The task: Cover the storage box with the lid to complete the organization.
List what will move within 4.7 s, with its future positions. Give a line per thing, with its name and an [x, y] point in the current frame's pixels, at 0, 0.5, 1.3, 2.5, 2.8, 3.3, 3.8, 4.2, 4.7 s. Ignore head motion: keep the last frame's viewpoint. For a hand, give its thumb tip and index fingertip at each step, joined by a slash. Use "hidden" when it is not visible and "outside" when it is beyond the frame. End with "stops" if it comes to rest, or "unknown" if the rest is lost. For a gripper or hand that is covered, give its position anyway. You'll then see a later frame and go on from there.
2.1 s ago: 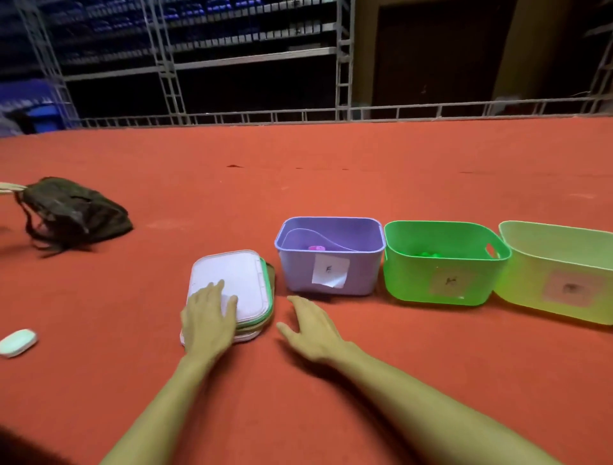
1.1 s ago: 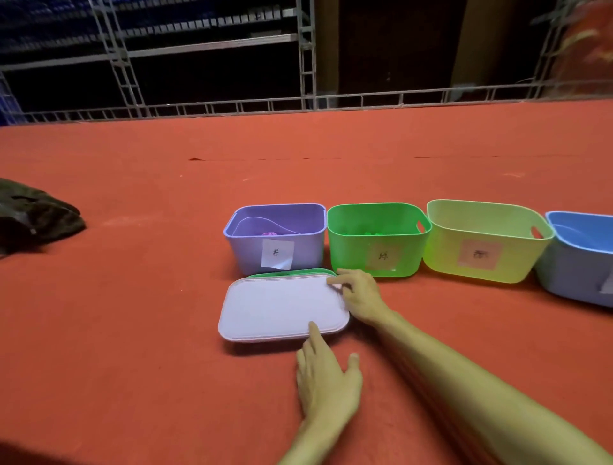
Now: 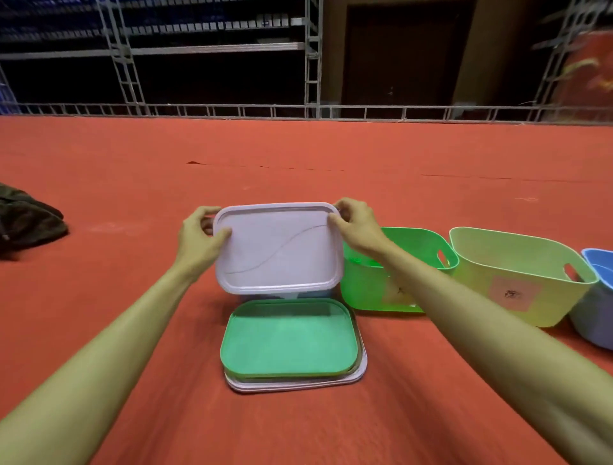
lavender plastic lid: [279, 248] [282, 241] [275, 246] [263, 244] stops
green plastic lid: [289, 337] [289, 337] [289, 337] [355, 359] [422, 348] [423, 257] [396, 245] stops
left hand: [228, 231]/[226, 213] [250, 223]/[258, 221] [256, 228]/[249, 225] [322, 347]/[304, 329] [387, 326]/[371, 321] [389, 239]/[363, 206] [397, 247]/[386, 235] [410, 257]/[385, 232] [419, 268]/[395, 233]
right hand: [331, 215]/[329, 218] [322, 221]/[319, 218] [318, 226]/[310, 220] [369, 406]/[364, 337] [438, 367]/[428, 348] [420, 220]/[418, 220] [389, 222]/[395, 231] [388, 215]/[401, 231] [391, 220]/[399, 229]

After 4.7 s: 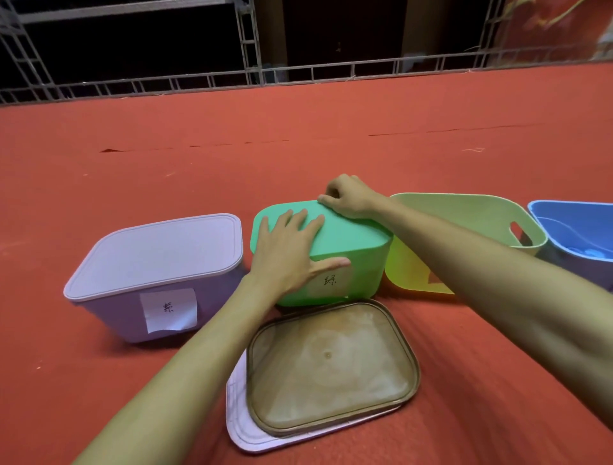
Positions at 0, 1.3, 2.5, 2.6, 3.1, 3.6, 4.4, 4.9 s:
brown plastic lid: [331, 364] [431, 346] [447, 218] [449, 220] stops
lavender plastic lid: [239, 414] [239, 414] [239, 414] [239, 414] [239, 414] [571, 387] outside outside
left hand: [347, 258]/[321, 215] [392, 313]/[398, 332] [477, 231]/[448, 211] [482, 237]/[446, 218] [420, 295]/[405, 289] [496, 329]/[484, 320] [578, 300]/[597, 304] outside/[576, 234]
right hand: [319, 197]/[331, 207] [539, 425]/[546, 398] [445, 186]/[446, 197] [442, 186]/[448, 199] [525, 226]/[521, 227] outside/[609, 412] outside outside

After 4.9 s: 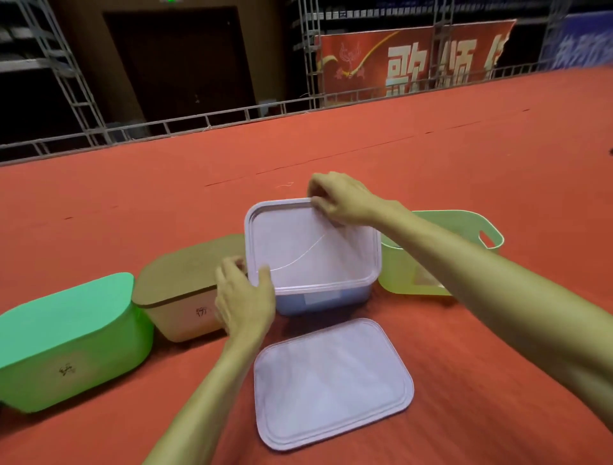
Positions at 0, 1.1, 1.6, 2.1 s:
lavender plastic lid: [331, 383] [331, 383] [408, 367] [476, 235]
left hand: [262, 266]/[246, 265] [271, 325]/[269, 327] [342, 333]/[348, 337] [372, 263]/[373, 267]
right hand: [318, 198]/[315, 196] [328, 274]/[337, 269] [415, 400]/[418, 389] [434, 193]/[431, 195]

